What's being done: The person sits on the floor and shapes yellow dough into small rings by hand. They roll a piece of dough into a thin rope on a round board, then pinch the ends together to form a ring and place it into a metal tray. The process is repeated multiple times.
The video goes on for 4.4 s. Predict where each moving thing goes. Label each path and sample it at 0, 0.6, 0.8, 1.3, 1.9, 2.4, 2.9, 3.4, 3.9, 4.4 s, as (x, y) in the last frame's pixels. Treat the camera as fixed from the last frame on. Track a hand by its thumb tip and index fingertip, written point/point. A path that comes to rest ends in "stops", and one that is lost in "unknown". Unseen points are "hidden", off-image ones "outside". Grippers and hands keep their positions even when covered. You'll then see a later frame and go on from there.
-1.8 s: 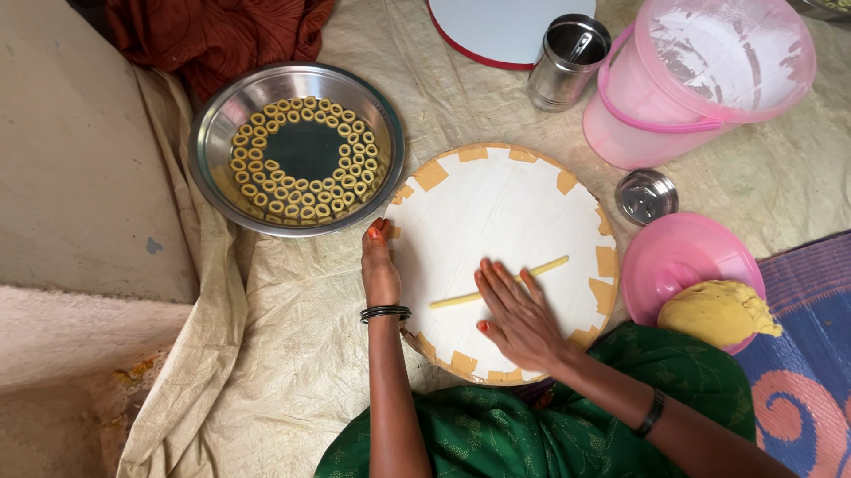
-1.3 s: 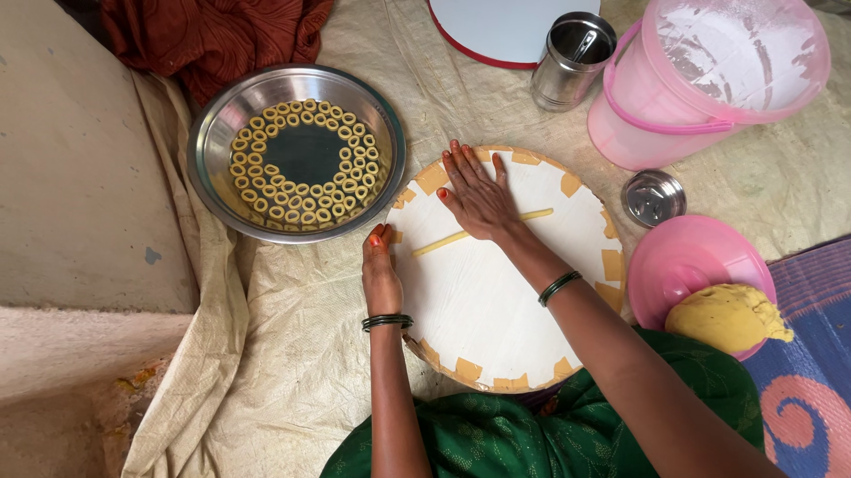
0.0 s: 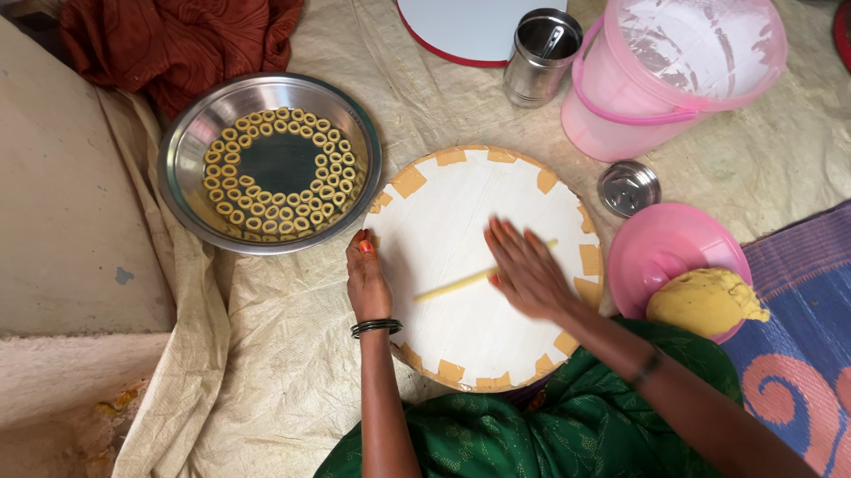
yellow dough rope: (487, 274) (473, 222) (481, 245) (488, 253) (495, 261) (478, 224) (495, 261) (482, 228) (491, 262) (483, 246)
left hand: (363, 242)/(362, 229) (365, 242)/(363, 229) (367, 242)/(363, 230) (366, 241)/(361, 229) (367, 240)/(361, 228) (364, 240)/(363, 227) (358, 240)/(365, 227) (356, 241)/(363, 229) (356, 243)/(359, 228) (485, 278)/(447, 240)
right hand: (490, 272)/(490, 227) (462, 172)/(470, 137) (477, 213)/(484, 173) (494, 231)/(494, 191) (509, 244)/(509, 204) (436, 185)/(446, 148) (465, 262)/(465, 221) (405, 203)/(412, 165) (504, 246)/(501, 212) (560, 232)/(551, 204)

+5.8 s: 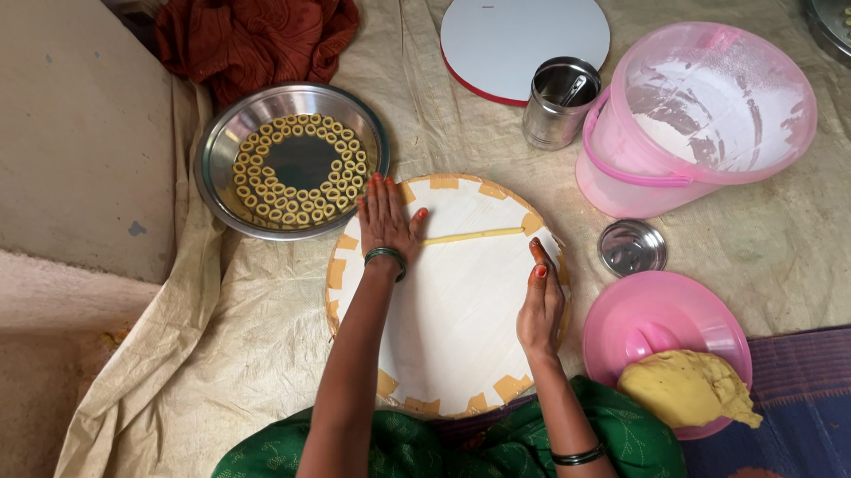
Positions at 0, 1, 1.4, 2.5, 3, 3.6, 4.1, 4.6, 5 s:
yellow dough rope: (444, 239) (443, 244) (451, 295) (448, 311) (435, 259) (440, 304) (442, 289) (451, 303) (444, 257)
left hand: (426, 210)/(393, 178) (449, 210)/(416, 176) (469, 323)/(445, 271) (515, 352)/(500, 294) (497, 223)/(468, 186) (533, 323)/(519, 272) (541, 299)/(530, 254) (455, 309)/(427, 263) (437, 219)/(406, 184)
right hand: (544, 264)/(534, 242) (545, 265)/(534, 243) (548, 267)/(536, 245) (561, 271)/(546, 248) (567, 268)/(550, 244) (582, 271)/(563, 245) (584, 266)/(564, 241) (573, 270)/(556, 246) (569, 264)/(552, 243)

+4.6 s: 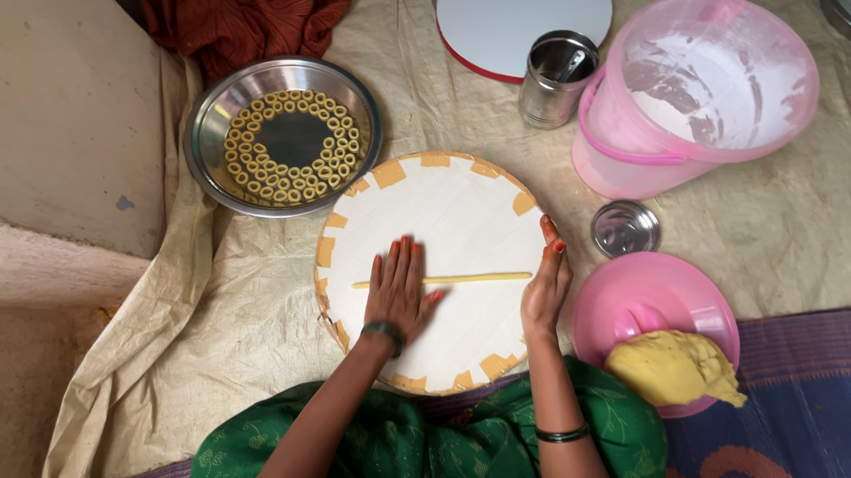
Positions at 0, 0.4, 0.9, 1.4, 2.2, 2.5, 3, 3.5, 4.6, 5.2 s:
yellow dough rope: (443, 279) (436, 234) (439, 289) (434, 239) (436, 269) (435, 271) (432, 271) (433, 269) (404, 271) (419, 282)
short yellow dough strip: hidden hidden hidden hidden hidden hidden hidden hidden (652, 274) (640, 296)
left hand: (446, 284)/(419, 240) (428, 196)/(397, 161) (434, 288)/(406, 243) (410, 201)/(380, 163) (432, 283)/(430, 253) (429, 279)/(433, 265) (432, 282)/(434, 265) (435, 280)/(438, 264) (437, 277)/(437, 262) (451, 293)/(455, 267)
right hand: (562, 242)/(546, 219) (558, 235)/(543, 216) (551, 239)/(536, 218) (552, 235)/(538, 216) (445, 279)/(443, 260) (446, 278)/(445, 271) (445, 274)/(441, 261) (447, 268)/(447, 260) (692, 263)/(689, 251) (574, 250)/(568, 234)

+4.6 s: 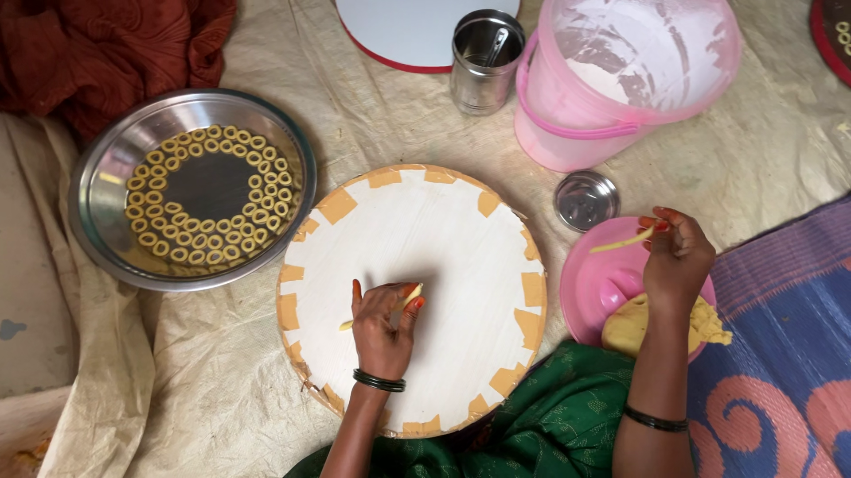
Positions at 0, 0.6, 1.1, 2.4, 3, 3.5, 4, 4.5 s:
yellow dough rope: (383, 307) (401, 312) (401, 304) (408, 312) (400, 275) (409, 305) (399, 269) (412, 304)
short yellow dough strip: (628, 242) (621, 265) stops
left hand: (420, 303)/(416, 287) (437, 313)/(435, 285) (377, 311)/(380, 308) (476, 328)/(438, 284) (460, 252)/(426, 210) (456, 310)/(422, 265) (438, 237)/(400, 197) (438, 316)/(400, 273)
right hand: (659, 222)/(653, 211) (547, 236)/(538, 221) (489, 253)/(482, 250) (491, 245)/(480, 245) (491, 243)/(479, 244) (487, 245)/(477, 246) (485, 244)/(474, 246) (479, 245)/(469, 246)

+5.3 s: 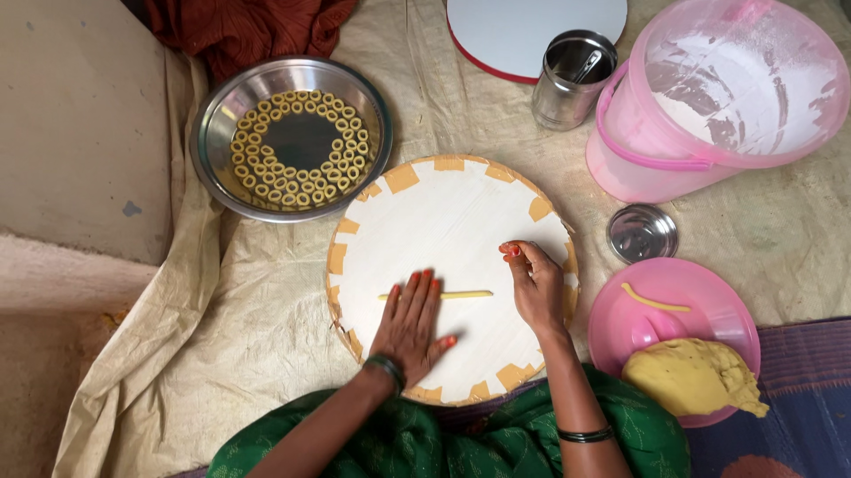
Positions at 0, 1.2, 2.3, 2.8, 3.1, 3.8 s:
yellow dough rope: (436, 295) (434, 284) (432, 257) (440, 288) stops
left hand: (462, 334)/(438, 277) (458, 299)/(432, 251) (484, 235)/(454, 192) (502, 307)/(476, 257) (513, 322)/(489, 268) (523, 317)/(504, 268)
right hand: (510, 250)/(503, 250) (511, 250)/(502, 251) (520, 249)/(509, 249) (524, 249)/(512, 250) (526, 246)/(514, 247) (539, 243)/(524, 244)

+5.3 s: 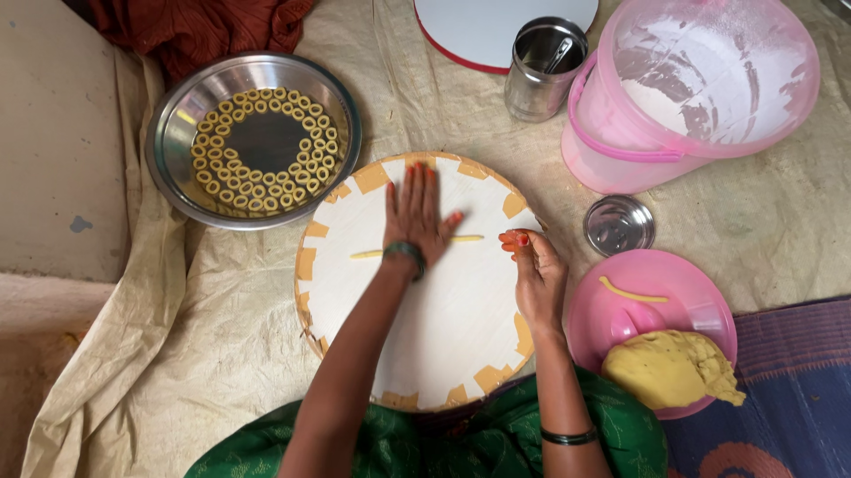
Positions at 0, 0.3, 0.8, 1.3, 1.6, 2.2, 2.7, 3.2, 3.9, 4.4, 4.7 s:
yellow dough rope: (418, 246) (419, 254) (425, 287) (418, 257) (427, 295) (409, 238) (422, 291) (408, 237) (414, 256) (421, 285) (421, 281)
left hand: (460, 210)/(431, 168) (468, 232)/(443, 185) (464, 295)/(433, 247) (450, 235)/(425, 186) (465, 326)/(439, 269) (406, 195)/(375, 154) (449, 326)/(412, 275) (413, 210)/(383, 170) (458, 243)/(425, 200) (477, 311)/(449, 262) (490, 300)/(458, 251)
right hand: (521, 236)/(506, 238) (519, 234)/(504, 237) (511, 238)/(497, 238) (511, 231)/(497, 233) (508, 234)/(495, 233) (504, 230)/(492, 232) (508, 233)/(495, 232) (511, 232)/(497, 233) (513, 234)/(499, 235) (519, 230)/(504, 232) (521, 229)/(507, 229)

